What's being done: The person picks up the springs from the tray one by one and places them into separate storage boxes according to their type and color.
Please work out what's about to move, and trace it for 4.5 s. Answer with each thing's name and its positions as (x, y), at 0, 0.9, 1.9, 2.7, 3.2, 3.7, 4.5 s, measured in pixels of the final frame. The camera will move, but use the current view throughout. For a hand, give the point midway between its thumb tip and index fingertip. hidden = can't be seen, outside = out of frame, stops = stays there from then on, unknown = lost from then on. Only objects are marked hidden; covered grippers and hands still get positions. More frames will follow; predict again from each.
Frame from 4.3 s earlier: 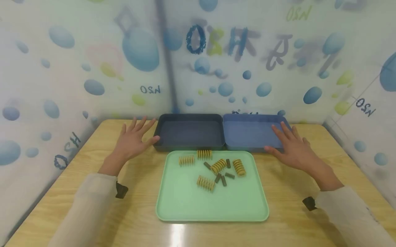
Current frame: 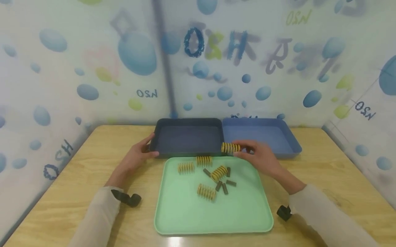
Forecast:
large yellow spring: (231, 148) (208, 130) (184, 127) (182, 127) (181, 132) (181, 133) (184, 126)
right hand: (230, 150) (206, 131) (182, 126) (180, 127) (179, 131) (179, 133) (185, 129)

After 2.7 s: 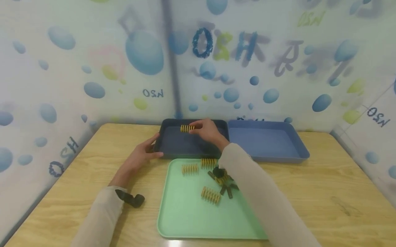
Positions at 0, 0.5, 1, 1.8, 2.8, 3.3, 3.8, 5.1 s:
right hand: (185, 128) (184, 132) (184, 134) (190, 130) (200, 123) (217, 141) (230, 156) (234, 181)

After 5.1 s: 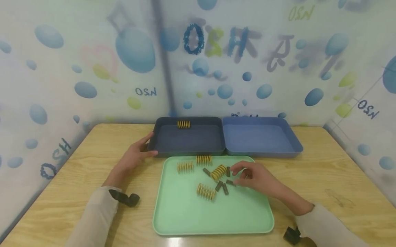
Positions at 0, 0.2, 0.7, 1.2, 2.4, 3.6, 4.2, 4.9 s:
small dark brown spring: (231, 183) (231, 183) (231, 182) (231, 183) (232, 179) (241, 156) (243, 140) (245, 130)
right hand: (229, 177) (228, 180) (228, 183) (229, 184) (230, 181) (238, 158) (240, 142) (242, 132)

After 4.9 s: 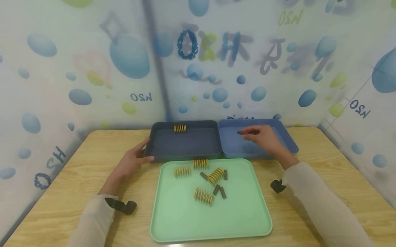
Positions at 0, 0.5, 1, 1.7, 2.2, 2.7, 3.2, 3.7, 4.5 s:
right hand: (238, 134) (237, 133) (236, 135) (235, 136) (237, 135) (237, 130) (238, 131) (228, 146) (216, 169)

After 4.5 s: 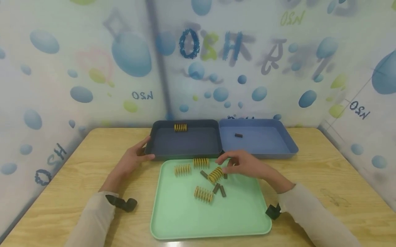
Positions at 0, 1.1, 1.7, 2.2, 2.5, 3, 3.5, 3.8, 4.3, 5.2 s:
large yellow spring: (216, 175) (217, 175) (217, 176) (218, 177) (217, 174) (219, 163) (209, 149) (205, 142) (202, 137) (195, 133)
right hand: (216, 168) (212, 175) (214, 178) (214, 179) (213, 176) (214, 165) (205, 150) (200, 143) (197, 138) (191, 134)

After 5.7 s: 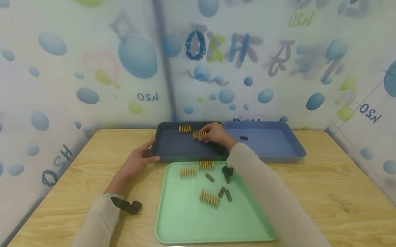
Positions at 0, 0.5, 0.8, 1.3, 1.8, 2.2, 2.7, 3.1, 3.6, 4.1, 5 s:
right hand: (195, 136) (195, 135) (196, 133) (197, 131) (199, 130) (207, 132) (217, 149) (220, 160) (221, 174) (221, 177) (224, 181)

